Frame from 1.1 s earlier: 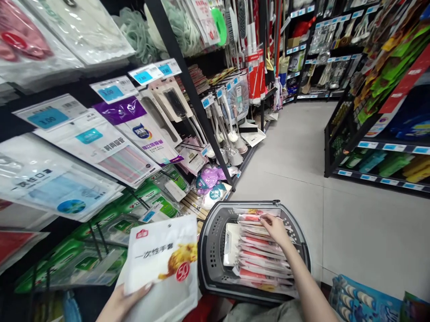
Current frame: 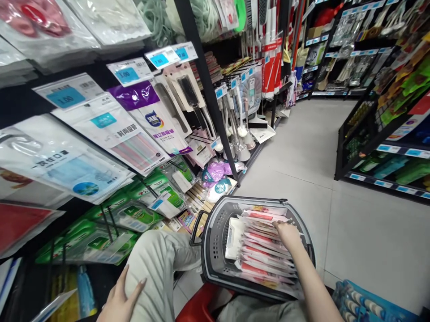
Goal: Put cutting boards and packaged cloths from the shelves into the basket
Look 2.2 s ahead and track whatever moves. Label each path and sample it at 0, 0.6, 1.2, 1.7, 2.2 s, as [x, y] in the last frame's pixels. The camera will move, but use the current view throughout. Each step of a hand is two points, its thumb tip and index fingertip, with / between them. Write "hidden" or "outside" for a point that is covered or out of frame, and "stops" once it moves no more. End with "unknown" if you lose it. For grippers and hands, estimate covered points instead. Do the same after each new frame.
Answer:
right hand: [281, 229]/[276, 227] [285, 232]/[282, 232] [269, 246]/[270, 245] [272, 228]/[265, 220] [292, 222]/[287, 221]

